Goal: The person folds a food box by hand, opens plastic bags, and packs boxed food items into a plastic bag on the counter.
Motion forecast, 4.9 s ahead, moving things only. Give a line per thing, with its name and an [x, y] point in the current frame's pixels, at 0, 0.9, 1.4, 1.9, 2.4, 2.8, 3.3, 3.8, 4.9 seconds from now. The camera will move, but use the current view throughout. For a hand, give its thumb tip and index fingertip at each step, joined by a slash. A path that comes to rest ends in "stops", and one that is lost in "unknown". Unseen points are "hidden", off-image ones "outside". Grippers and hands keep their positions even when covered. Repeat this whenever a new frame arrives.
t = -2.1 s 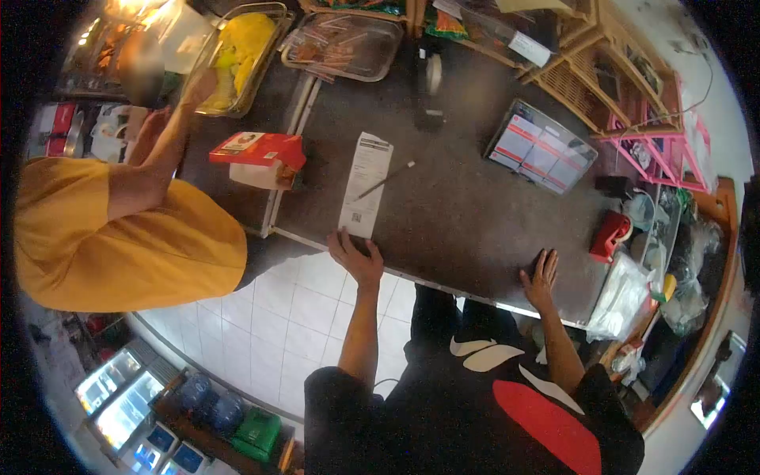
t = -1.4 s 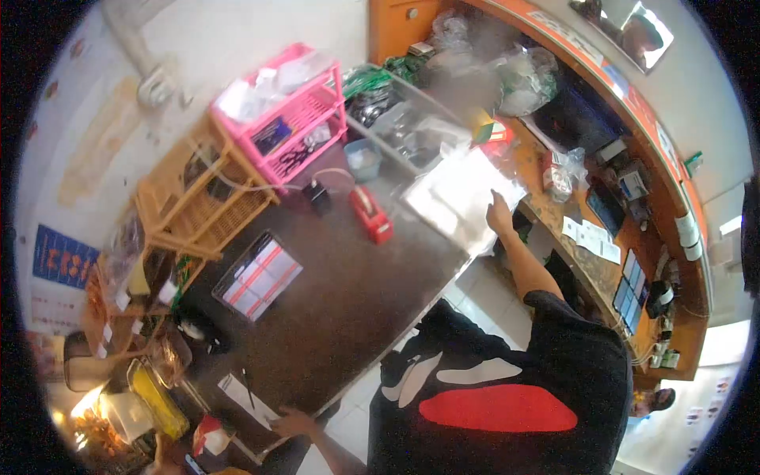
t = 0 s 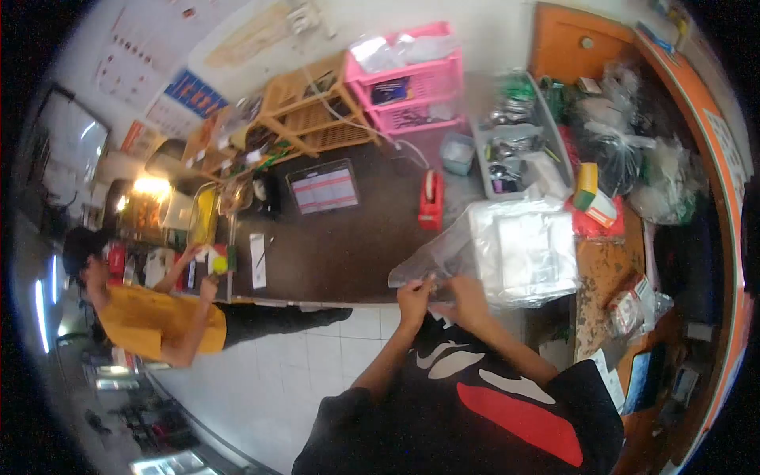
clear plastic bag: [433, 261] [358, 401] [339, 398] [346, 385] [361, 378] [350, 365] [356, 363] [360, 378] [352, 372]
left hand: [431, 279]/[433, 285] [342, 389]/[336, 381] [305, 386]/[321, 384] [302, 364]/[321, 363] [335, 369]/[327, 372] [350, 372]/[335, 368] [360, 368]/[356, 369] [348, 372]/[350, 372] [339, 378]/[340, 375]
right hand: [442, 304]/[449, 284] [331, 386]/[340, 383] [309, 382]/[315, 378] [316, 364]/[326, 363] [352, 366]/[354, 361] [368, 365]/[375, 360] [357, 364]/[361, 362] [347, 368]/[352, 368] [352, 370]/[352, 367]

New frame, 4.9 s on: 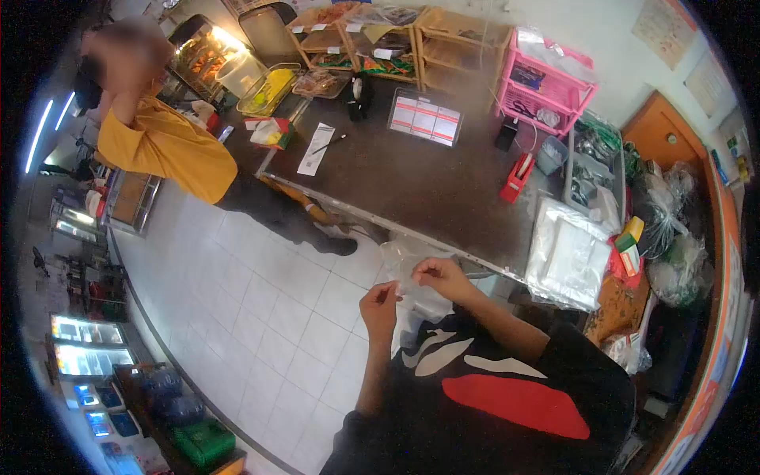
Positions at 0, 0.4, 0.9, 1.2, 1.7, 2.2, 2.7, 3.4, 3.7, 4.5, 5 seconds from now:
clear plastic bag: [413, 285] [400, 285] [401, 312] [395, 319] [392, 309] [370, 306] [392, 320] [397, 293] [381, 279] [383, 182] [411, 159]
left hand: [396, 287]/[397, 285] [383, 297]/[385, 297] [387, 307]/[391, 307] [384, 316]/[387, 317] [364, 322]/[362, 326] [353, 312]/[350, 315] [375, 328]/[366, 324] [337, 319]/[340, 324] [371, 303]/[352, 287] [370, 209]/[354, 187] [358, 185]/[353, 184]
right hand: [415, 282]/[416, 280] [409, 287]/[412, 287] [398, 315]/[411, 310] [389, 322]/[398, 321] [424, 280]/[430, 284] [404, 296]/[403, 270] [398, 303]/[415, 296] [440, 250]/[459, 255] [394, 271]/[409, 271] [389, 179]/[400, 181] [447, 160]/[447, 158]

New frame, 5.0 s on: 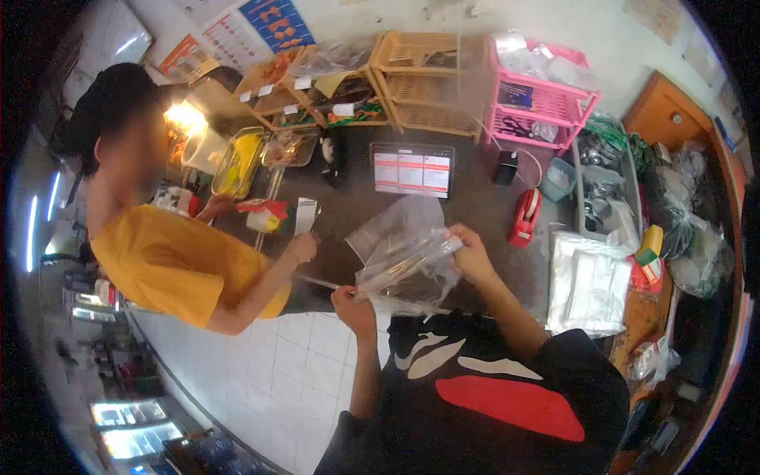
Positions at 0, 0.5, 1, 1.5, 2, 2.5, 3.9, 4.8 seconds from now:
clear plastic bag: [406, 252] [431, 277] [413, 280] [428, 284] [433, 289] [432, 281] [416, 280] [462, 242]
left hand: [355, 290]/[350, 290] [385, 283]/[386, 282] [367, 270]/[360, 262] [403, 288]/[400, 280] [407, 298]/[409, 290] [429, 284]/[427, 279] [402, 276]/[405, 271] [325, 251]/[331, 249]
right hand: [446, 249]/[446, 246] [492, 249]/[487, 247] [439, 285]/[440, 278] [449, 283]/[456, 275] [459, 300]/[451, 283] [448, 300]/[444, 293] [426, 287]/[427, 275] [451, 262]/[456, 254]

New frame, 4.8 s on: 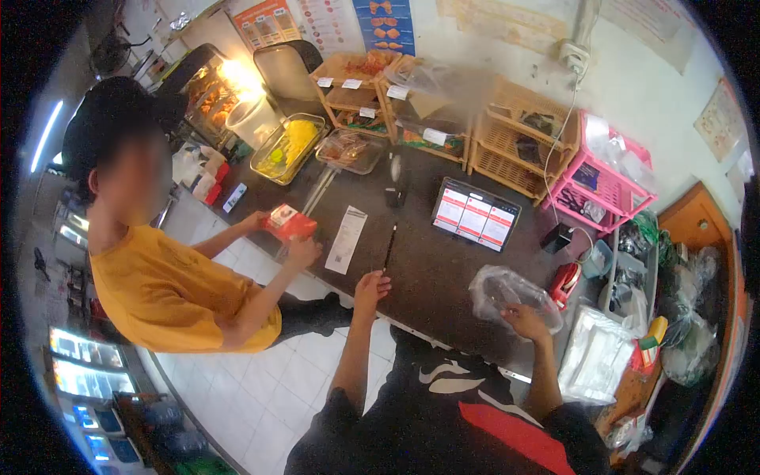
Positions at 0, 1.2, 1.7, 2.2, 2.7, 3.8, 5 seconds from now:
clear plastic bag: [513, 299] [445, 307] [461, 310] [476, 322] [488, 319] [493, 323] [453, 295]
red food box: [291, 224] [291, 224] [291, 224] [291, 224] [291, 224] [291, 224] [459, 294]
left hand: [379, 275]/[383, 272] [399, 275]/[404, 277] [411, 286]/[414, 289] [442, 300]/[433, 282] [455, 302]/[449, 301] [454, 328]/[458, 317] [425, 285]/[423, 286]
right hand: [500, 316]/[503, 308] [443, 279]/[442, 267] [451, 292]/[454, 285] [549, 294]/[551, 289] [622, 294]/[620, 295] [409, 261]/[418, 230] [452, 310]/[474, 275]

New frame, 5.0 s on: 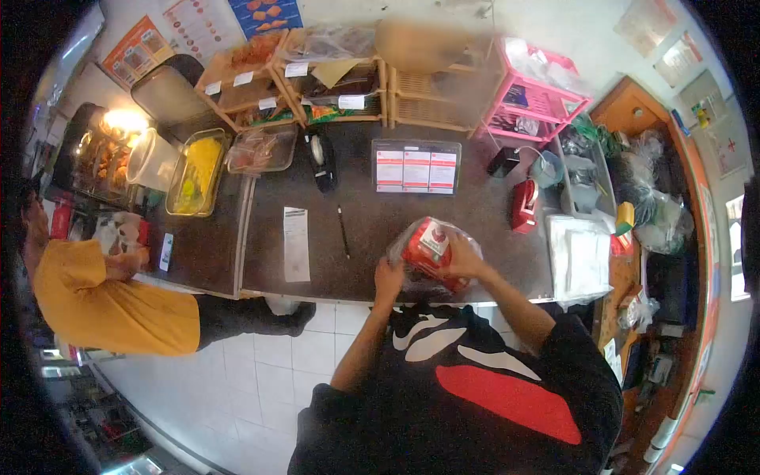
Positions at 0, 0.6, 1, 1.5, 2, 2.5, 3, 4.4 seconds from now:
clear plastic bag: [430, 255] [427, 253] [418, 253] [476, 240] [474, 242] [498, 240] [505, 228] [472, 247]
red food box: [435, 252] [419, 255] [417, 251] [456, 246] [459, 244] [472, 239] [467, 243] [462, 245]
white paper receipt: [296, 243] [296, 243] [296, 243] [354, 250] [383, 250] stops
black pen: [343, 232] [343, 232] [343, 232] [354, 230] [381, 211] stops
left hand: [398, 258]/[395, 258] [388, 257]/[388, 254] [356, 257]/[349, 250] [380, 294]/[371, 274] [423, 270]/[411, 254] [434, 242]/[434, 233] [476, 261]/[480, 249] [437, 265]/[435, 247]
right hand: [437, 271]/[443, 228] [418, 271]/[406, 245] [461, 244]/[470, 232] [524, 235]/[522, 234] [515, 241]/[517, 236] [558, 229]/[555, 228] [506, 256]/[500, 249] [451, 261]/[452, 242]

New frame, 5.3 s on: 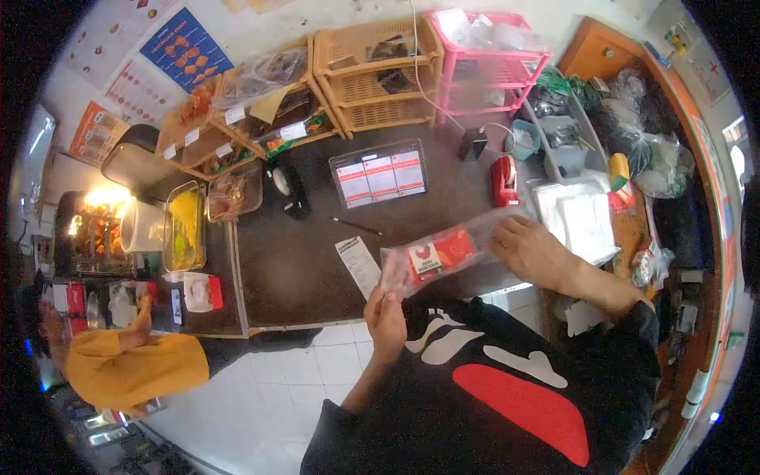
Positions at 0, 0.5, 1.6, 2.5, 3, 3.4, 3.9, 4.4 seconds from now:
clear plastic bag: [451, 251] [446, 257] [419, 255] [388, 221] [484, 224] [433, 227] [420, 252] [427, 249]
red food box: [437, 255] [436, 263] [444, 242] [425, 227] [487, 228] [445, 255] [442, 267] [447, 259]
left hand: [394, 292]/[396, 265] [397, 304]/[402, 279] [444, 263]/[439, 246] [392, 204]/[392, 196] [473, 176]/[463, 167] [441, 237]/[432, 233] [432, 255]/[415, 248] [438, 248]/[432, 246]
right hand: [498, 264]/[498, 236] [499, 226]/[503, 212] [424, 274]/[417, 239] [437, 270]/[461, 233] [481, 219]/[469, 192] [524, 133]/[524, 132] [513, 131]/[517, 131] [516, 177]/[515, 180]

